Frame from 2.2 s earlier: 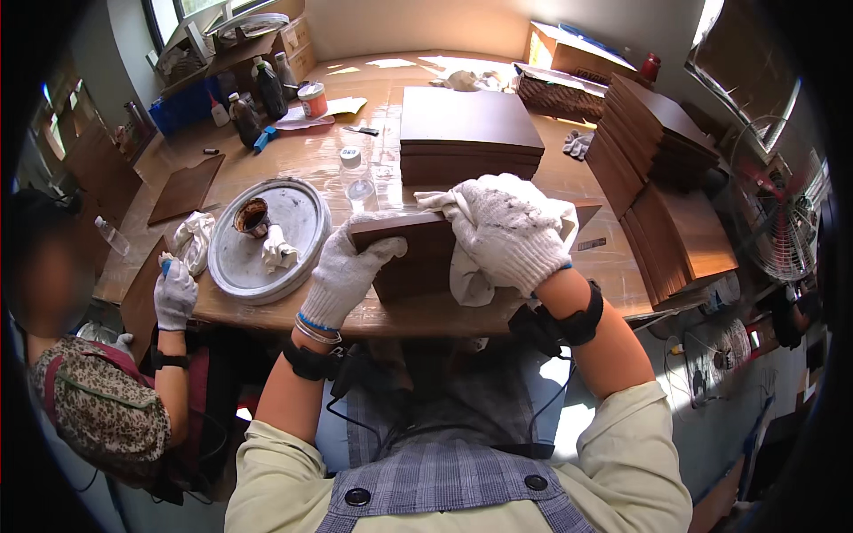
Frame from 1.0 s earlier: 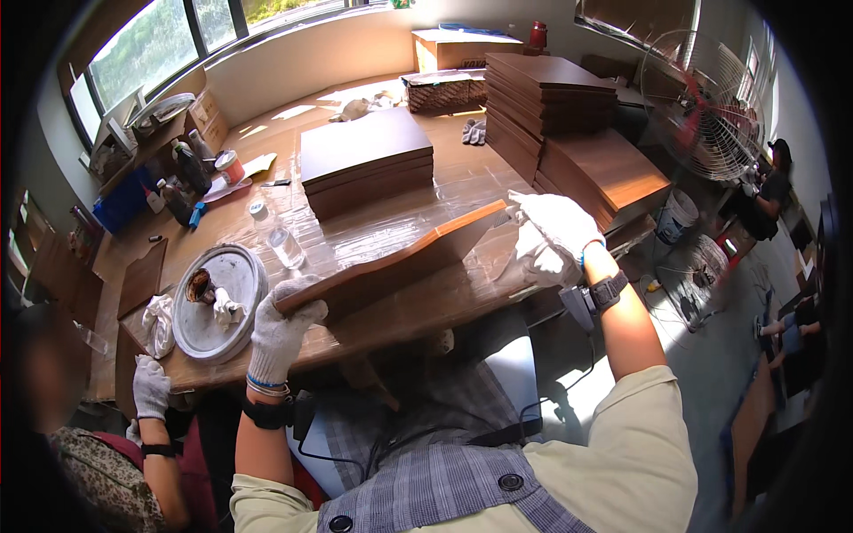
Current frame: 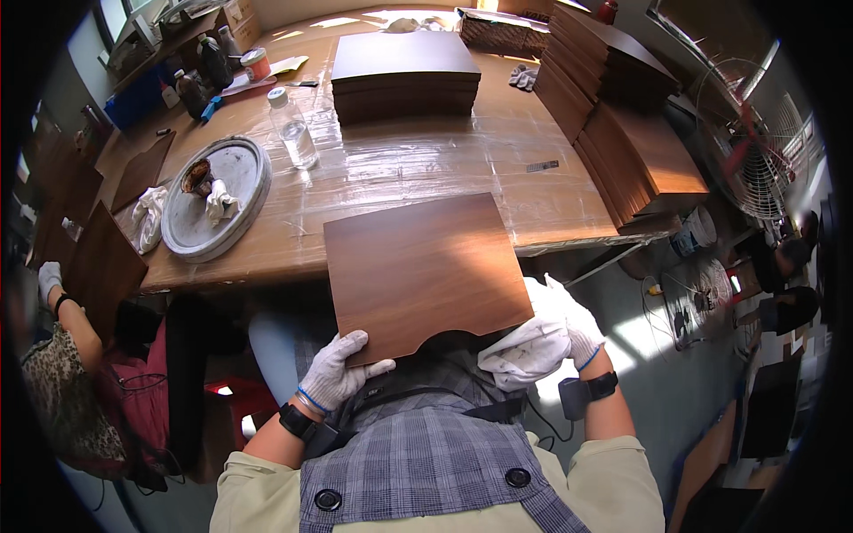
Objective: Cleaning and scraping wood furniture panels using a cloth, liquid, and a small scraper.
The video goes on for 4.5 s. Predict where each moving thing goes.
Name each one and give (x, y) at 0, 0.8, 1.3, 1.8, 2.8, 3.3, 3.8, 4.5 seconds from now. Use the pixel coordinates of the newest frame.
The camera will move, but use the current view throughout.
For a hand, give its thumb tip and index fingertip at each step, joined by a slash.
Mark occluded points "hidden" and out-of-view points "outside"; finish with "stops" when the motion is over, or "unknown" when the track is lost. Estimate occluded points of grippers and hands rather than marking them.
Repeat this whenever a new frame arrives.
brown wood panel with curved notch: (426, 273) (419, 234) (405, 234) (415, 223) (421, 233) (406, 232) (415, 239) (417, 231)
white wiping cloth: (525, 346) (413, 235) (403, 250) (379, 244) (375, 258) (430, 235) (513, 287) (471, 344)
left hand: (360, 335)/(367, 320) (362, 295)/(378, 276) (368, 306)/(382, 276) (371, 303)/(384, 272) (365, 309)/(379, 282) (318, 277)/(363, 267) (343, 287)/(360, 283) (296, 167)/(259, 153)
right hand: (532, 300)/(523, 295) (376, 233)/(380, 194) (383, 225)/(381, 190) (353, 238)/(345, 207) (357, 257)/(360, 233) (396, 220)/(406, 182) (527, 237)/(516, 220) (458, 294)/(437, 296)

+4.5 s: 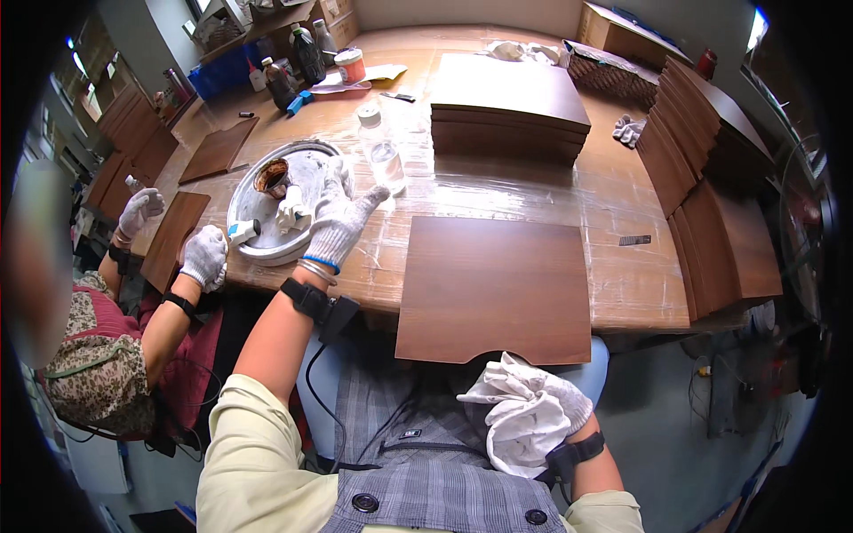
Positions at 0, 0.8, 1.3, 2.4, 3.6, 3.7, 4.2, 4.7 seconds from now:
clear plastic bottle with white cap: (382, 156) (362, 228) (381, 230) (455, 221) (479, 195) (452, 179) (380, 167) (485, 254)
left hand: (383, 192)/(344, 166) (369, 229)/(380, 196) (388, 224)/(409, 199) (438, 228)/(461, 190) (461, 213)/(476, 159) (441, 200)/(441, 145) (391, 169)/(365, 134) (473, 263)/(476, 198)
right hand: (522, 365)/(501, 360) (525, 364)/(498, 365) (526, 366)/(498, 369) (524, 378)/(495, 364) (527, 394)/(496, 386) (527, 395)/(494, 386) (528, 397)/(497, 387) (529, 393)/(496, 379)

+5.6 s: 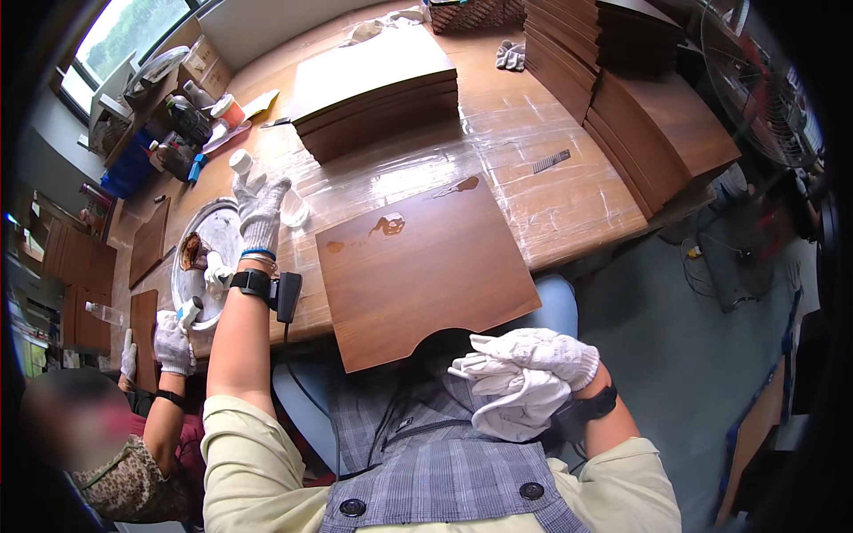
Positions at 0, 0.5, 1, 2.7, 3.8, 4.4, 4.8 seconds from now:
brown wood panel with curved notch: (424, 266) (424, 266) (425, 281) (441, 272) (427, 273) (426, 270) (428, 266)
white wiping cloth: (512, 393) (529, 235) (429, 249) (398, 263) (441, 301) (419, 346) (426, 349)
left hand: (286, 185)/(248, 170) (314, 325)/(319, 332) (379, 333)/(400, 349) (398, 339)/(415, 345) (383, 341)/(407, 353) (367, 325)/(398, 344) (368, 322)/(394, 335)
right hand: (509, 354)/(480, 343) (500, 169)/(503, 161) (401, 231)/(408, 215) (365, 239)/(376, 224) (418, 295)/(420, 286) (425, 360)/(424, 340) (435, 355)/(433, 335)

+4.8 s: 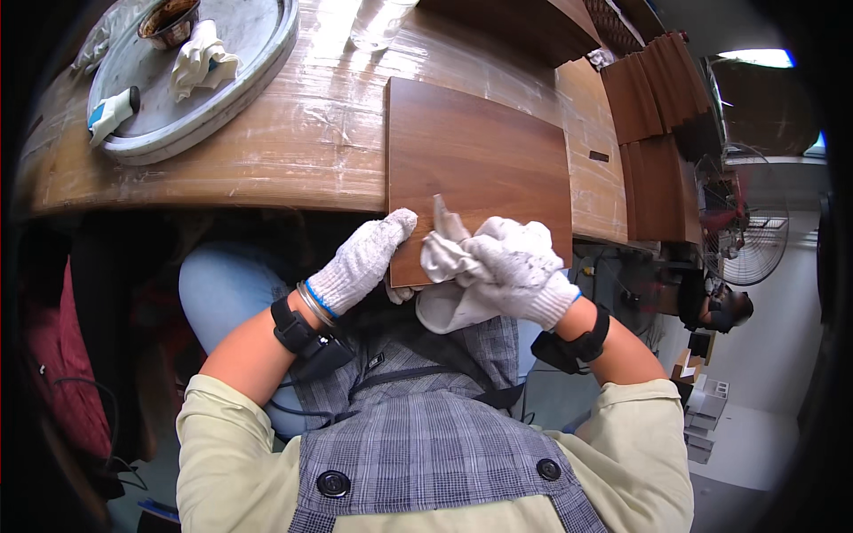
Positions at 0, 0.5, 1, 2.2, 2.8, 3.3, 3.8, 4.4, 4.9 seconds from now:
white wiping cloth: (460, 270) (495, 271) (450, 262) (530, 245) (536, 238) (530, 228) (569, 226) (581, 84) (573, 102)
small metal scraper blade: (598, 156) (598, 156) (598, 156) (598, 156) (598, 156) (598, 156) (598, 156) (587, 155) (579, 154)
left hand: (407, 216)/(420, 242) (408, 215)/(421, 251) (402, 213)/(414, 239) (416, 219)/(429, 225) (416, 222)/(427, 228) (416, 225)/(427, 231) (403, 218)/(406, 220) (379, 218)/(380, 224) (378, 223)/(378, 222)
right hand: (473, 281)/(474, 258) (493, 279)/(494, 259) (427, 301)/(422, 278) (532, 234)/(539, 223) (535, 210)/(541, 201) (533, 196)/(540, 187) (582, 179)/(581, 168) (580, 85)/(600, 55) (588, 158)/(588, 152)

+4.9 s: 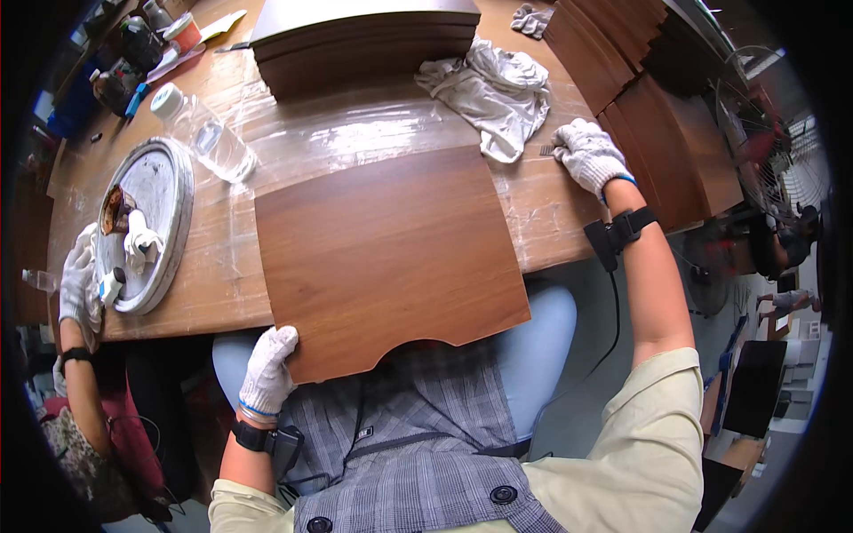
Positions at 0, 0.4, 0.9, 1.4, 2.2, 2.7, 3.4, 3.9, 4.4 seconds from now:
small metal scraper blade: (552, 149) (563, 137) (456, 249) (457, 255) (456, 253) (454, 252) stops
left hand: (290, 330)/(308, 322) (291, 332)/(304, 322) (301, 339)/(309, 345) (301, 341)/(305, 351) (300, 339)/(305, 352) (300, 340)/(305, 352) (297, 340)/(310, 332) (294, 342)/(303, 331) (292, 336)/(303, 332)
right hand: (560, 152)/(559, 142) (569, 150)/(564, 141) (479, 258)/(450, 231) (483, 260)/(444, 234) (481, 259)/(445, 232) stops

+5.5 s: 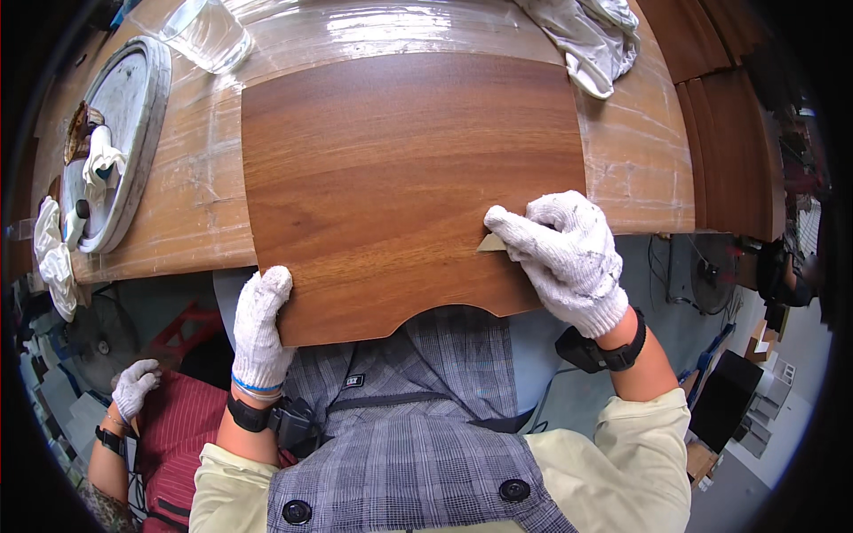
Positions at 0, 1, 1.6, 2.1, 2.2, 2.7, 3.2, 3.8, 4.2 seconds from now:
small metal scraper blade: (496, 243) (493, 243) (493, 242) (495, 247) (493, 243) (516, 223) (534, 180) (513, 192) (508, 186)
left hand: (277, 292)/(285, 268) (270, 287)/(282, 265) (273, 288)/(284, 266) (284, 299)/(280, 269) (289, 303)/(278, 266) (288, 290)/(280, 264) (504, 411)/(521, 341) (462, 396)/(464, 367) (386, 343)/(395, 269)
right hand: (525, 241)/(488, 218) (526, 243)/(488, 219) (526, 241)/(490, 217) (523, 241)/(489, 220) (522, 239)/(489, 219) (533, 224)/(516, 187) (551, 184)/(535, 179) (537, 192)/(528, 176) (535, 199)/(525, 171)

